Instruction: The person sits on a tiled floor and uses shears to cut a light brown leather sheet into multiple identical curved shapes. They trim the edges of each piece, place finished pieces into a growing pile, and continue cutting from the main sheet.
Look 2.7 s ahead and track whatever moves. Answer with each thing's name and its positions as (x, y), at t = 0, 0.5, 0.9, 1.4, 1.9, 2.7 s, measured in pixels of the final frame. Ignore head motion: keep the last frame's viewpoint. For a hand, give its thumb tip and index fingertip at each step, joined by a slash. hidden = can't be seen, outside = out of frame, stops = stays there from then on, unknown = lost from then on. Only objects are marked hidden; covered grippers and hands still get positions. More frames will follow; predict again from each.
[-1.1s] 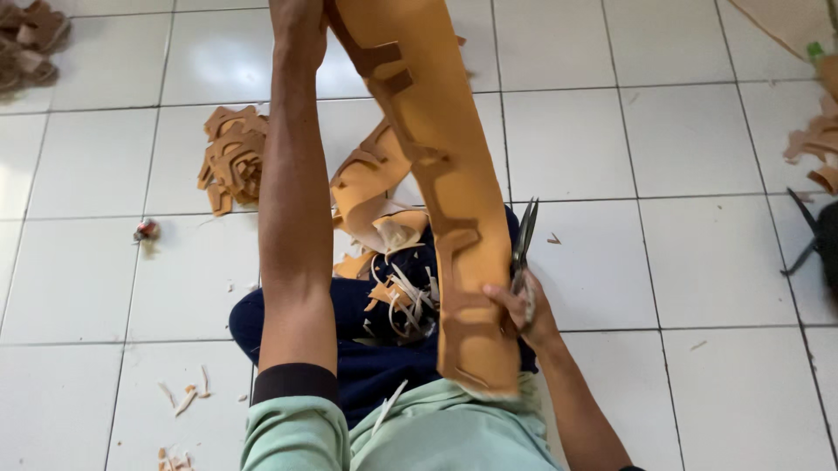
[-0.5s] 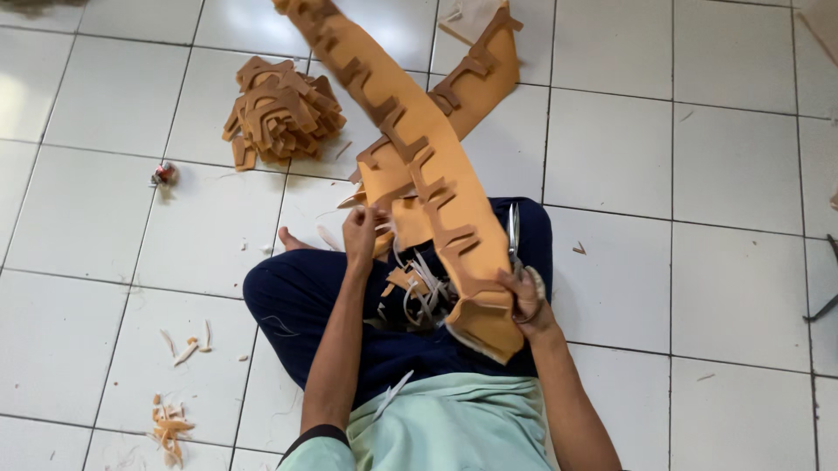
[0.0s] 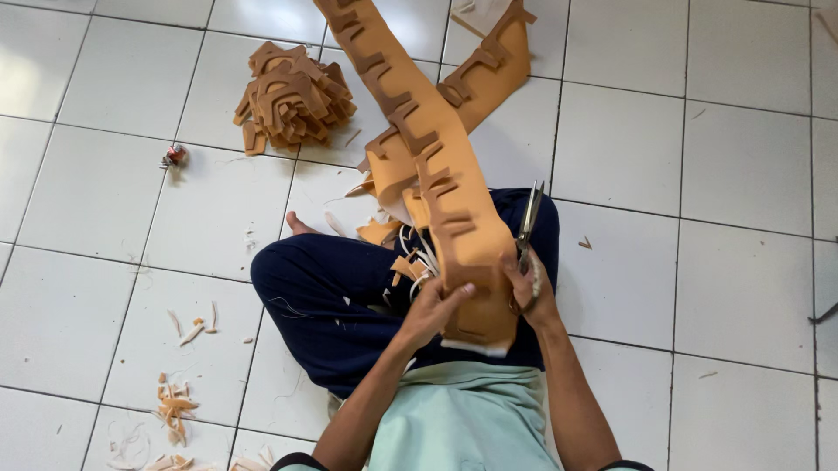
long tan leather strip with brown curved pieces: (429, 137) (423, 144) (422, 141) (427, 156) (434, 153) (441, 157)
shears with white-wrapped handle: (525, 243) (517, 269) (488, 290) (494, 286) (492, 281) (500, 285)
left hand: (469, 288)/(473, 280) (430, 225)/(427, 203) (406, 210)/(404, 187) (428, 221)/(428, 204) (448, 241)/(447, 216) (447, 221)/(452, 211)
right hand: (497, 260)/(503, 247) (498, 276)/(503, 263) (495, 309)/(465, 293) (488, 301)/(480, 296) (486, 291)/(484, 301) (499, 292)/(494, 312)

